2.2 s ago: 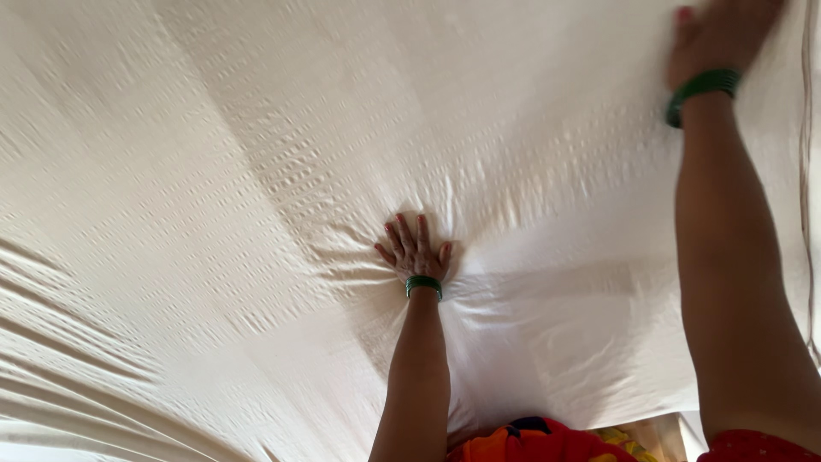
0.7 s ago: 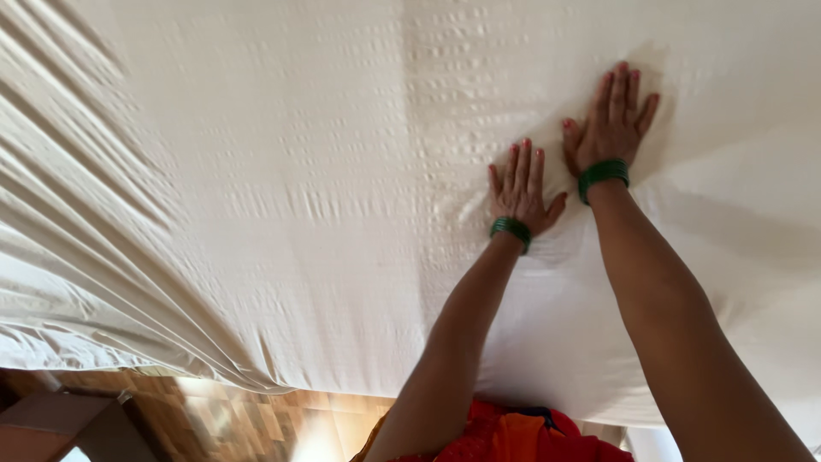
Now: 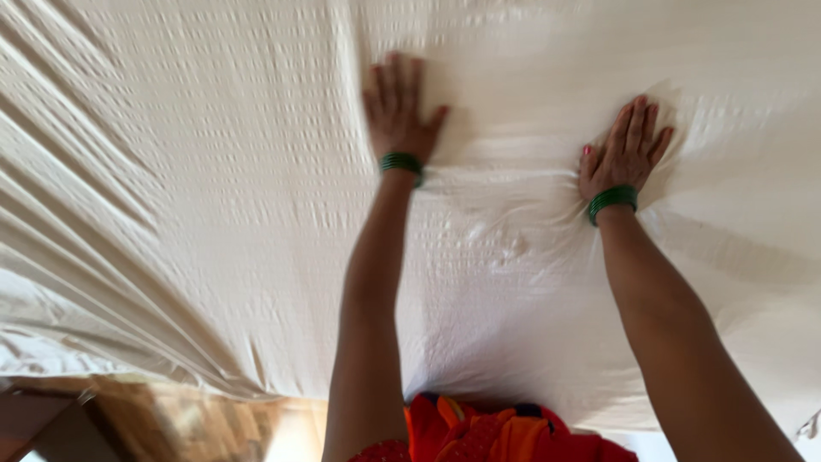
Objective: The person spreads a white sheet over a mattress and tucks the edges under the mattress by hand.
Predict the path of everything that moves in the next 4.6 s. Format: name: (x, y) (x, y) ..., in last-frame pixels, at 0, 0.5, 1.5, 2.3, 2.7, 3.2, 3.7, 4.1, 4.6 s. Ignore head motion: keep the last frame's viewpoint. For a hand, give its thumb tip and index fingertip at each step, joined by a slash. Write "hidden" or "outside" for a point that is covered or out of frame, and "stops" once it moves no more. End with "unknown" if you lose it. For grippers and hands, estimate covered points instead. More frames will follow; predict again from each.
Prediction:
white bed sheet: (410, 199) (398, 216) (290, 224) (272, 230) (272, 236) (272, 241) (282, 247) (283, 254) (250, 236)
left hand: (448, 109)/(416, 60) (299, 199)/(252, 190) (306, 200)/(259, 190) (313, 202)/(266, 192) stops

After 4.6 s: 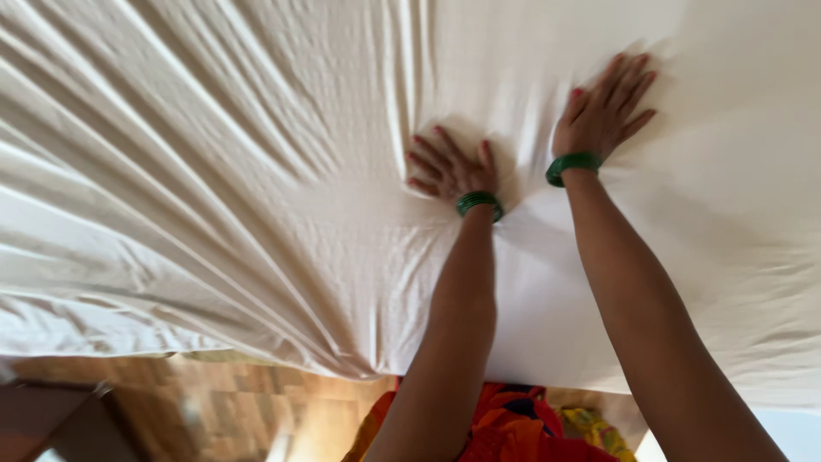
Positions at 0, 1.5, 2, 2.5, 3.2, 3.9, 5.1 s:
white bed sheet: (410, 186) (338, 141) (311, 155) (315, 149) (309, 148) (295, 172) (273, 148)
left hand: (487, 143)/(434, 129) (358, 0)/outside (279, 50)/(224, 14) (279, 50)/(220, 15) (279, 56)/(219, 19) (279, 52)/(222, 15) (282, 57)/(227, 18)
right hand: (582, 89)/(626, 52) (574, 80)/(624, 52) (578, 78)/(624, 51) (576, 77)/(623, 53) (576, 80)/(621, 53) (442, 158)/(474, 122) (426, 155)/(453, 120)

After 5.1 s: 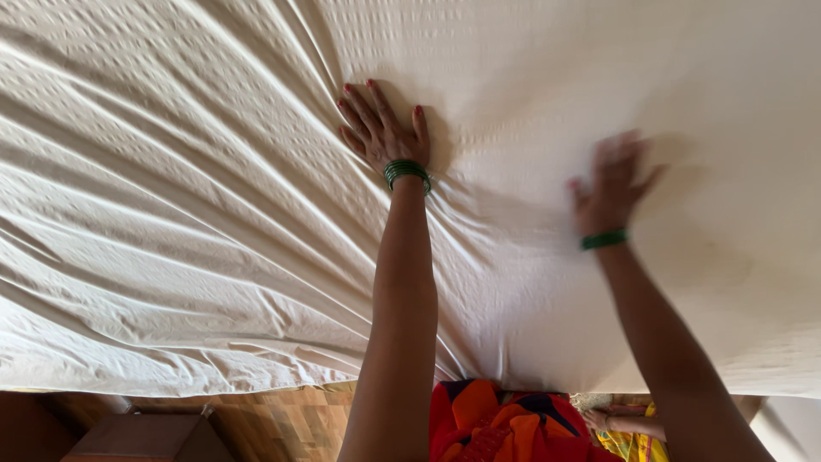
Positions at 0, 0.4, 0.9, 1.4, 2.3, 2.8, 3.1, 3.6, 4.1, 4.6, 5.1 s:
white bed sheet: (410, 193) (411, 194) (405, 196) (429, 205) (401, 257) (411, 247) (409, 242) (401, 256) (424, 256) (432, 253) (435, 252)
right hand: (560, 181)/(591, 144) (463, 233)/(477, 194) (568, 229)/(601, 197) (567, 237)/(596, 206) (572, 235)/(597, 201) (569, 235)/(598, 201) (566, 232)/(596, 200) (565, 235)/(594, 199) (589, 245)/(615, 209) (579, 290)/(592, 256) (550, 254)/(561, 216)

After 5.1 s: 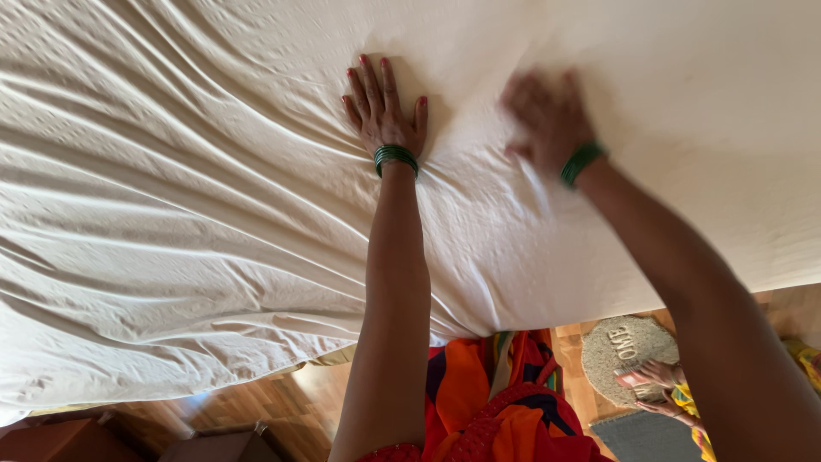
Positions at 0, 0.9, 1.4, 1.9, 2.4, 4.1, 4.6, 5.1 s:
white bed sheet: (372, 173) (441, 175) (438, 171) (463, 174) (481, 169) (599, 99) (606, 110) (575, 125)
left hand: (422, 94)/(382, 55) (420, 90)/(381, 52) (420, 88)/(382, 53) (419, 85)/(384, 50) (440, 83)/(400, 46) (635, 221)/(661, 174) (638, 222)/(665, 177) (632, 221)/(654, 175)
right hand: (505, 150)/(504, 100) (704, 173)/(772, 153) (692, 213)/(756, 215) (696, 218)/(764, 230) (699, 213)/(763, 229) unknown

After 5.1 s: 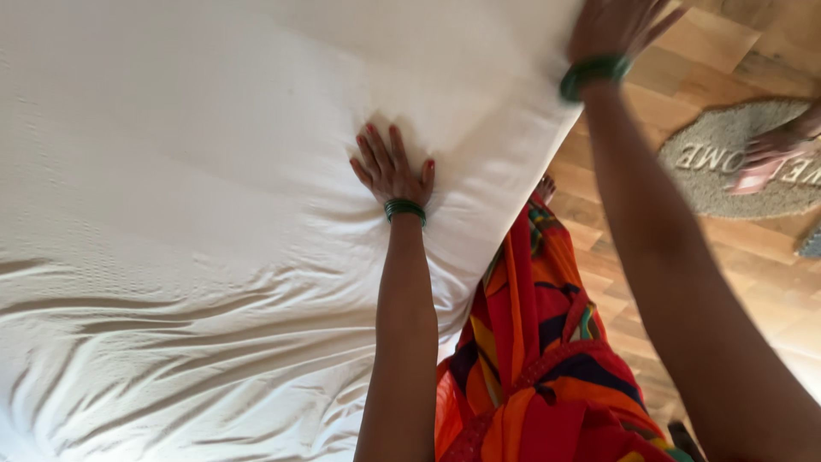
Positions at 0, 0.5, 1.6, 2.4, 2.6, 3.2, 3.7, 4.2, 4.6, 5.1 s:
white bed sheet: (263, 199) (274, 206) hidden (304, 329) (321, 337) (325, 359) (323, 370) (330, 354) (343, 350) (346, 358)
right hand: outside (507, 142)/(573, 118) unknown

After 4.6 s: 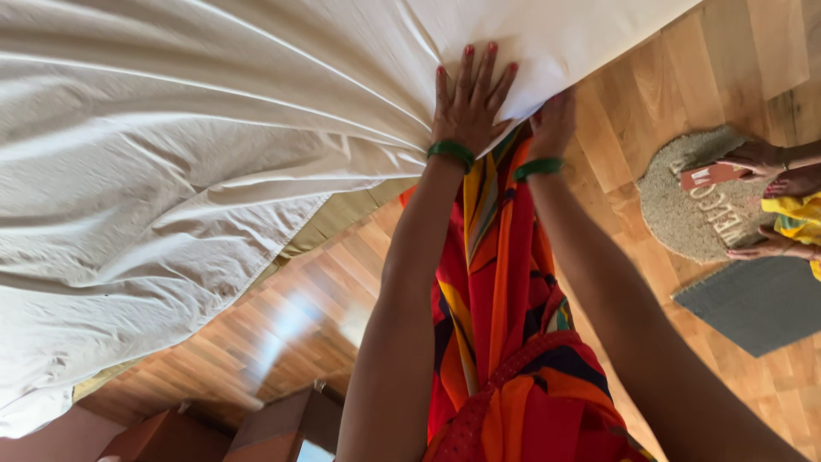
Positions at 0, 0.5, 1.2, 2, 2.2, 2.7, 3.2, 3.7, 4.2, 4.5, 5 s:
white bed sheet: (257, 128) (256, 141) (278, 113) (292, 94) (291, 97) (286, 142) (246, 151) (117, 129) outside (48, 168) (4, 252)
left hand: (518, 127)/(515, 67) (501, 136)/(536, 111) (516, 165)/(528, 134) (514, 136)/(513, 115) (517, 135)/(513, 107) (498, 180)/(506, 147) (329, 205)/(299, 194) (321, 251)/(322, 229) (280, 268)/(273, 250) (278, 276)/(283, 267) (237, 317)/(240, 301)
right hand: (563, 104)/(570, 88) (551, 114)/(554, 90) (547, 114)/(539, 102) (545, 114)/(541, 93) (552, 107)/(542, 89) (533, 117)/(535, 84) (424, 165)/(411, 126) (404, 175)/(406, 125) (402, 244)/(392, 194) (358, 224)/(337, 178) (245, 311)/(227, 279)

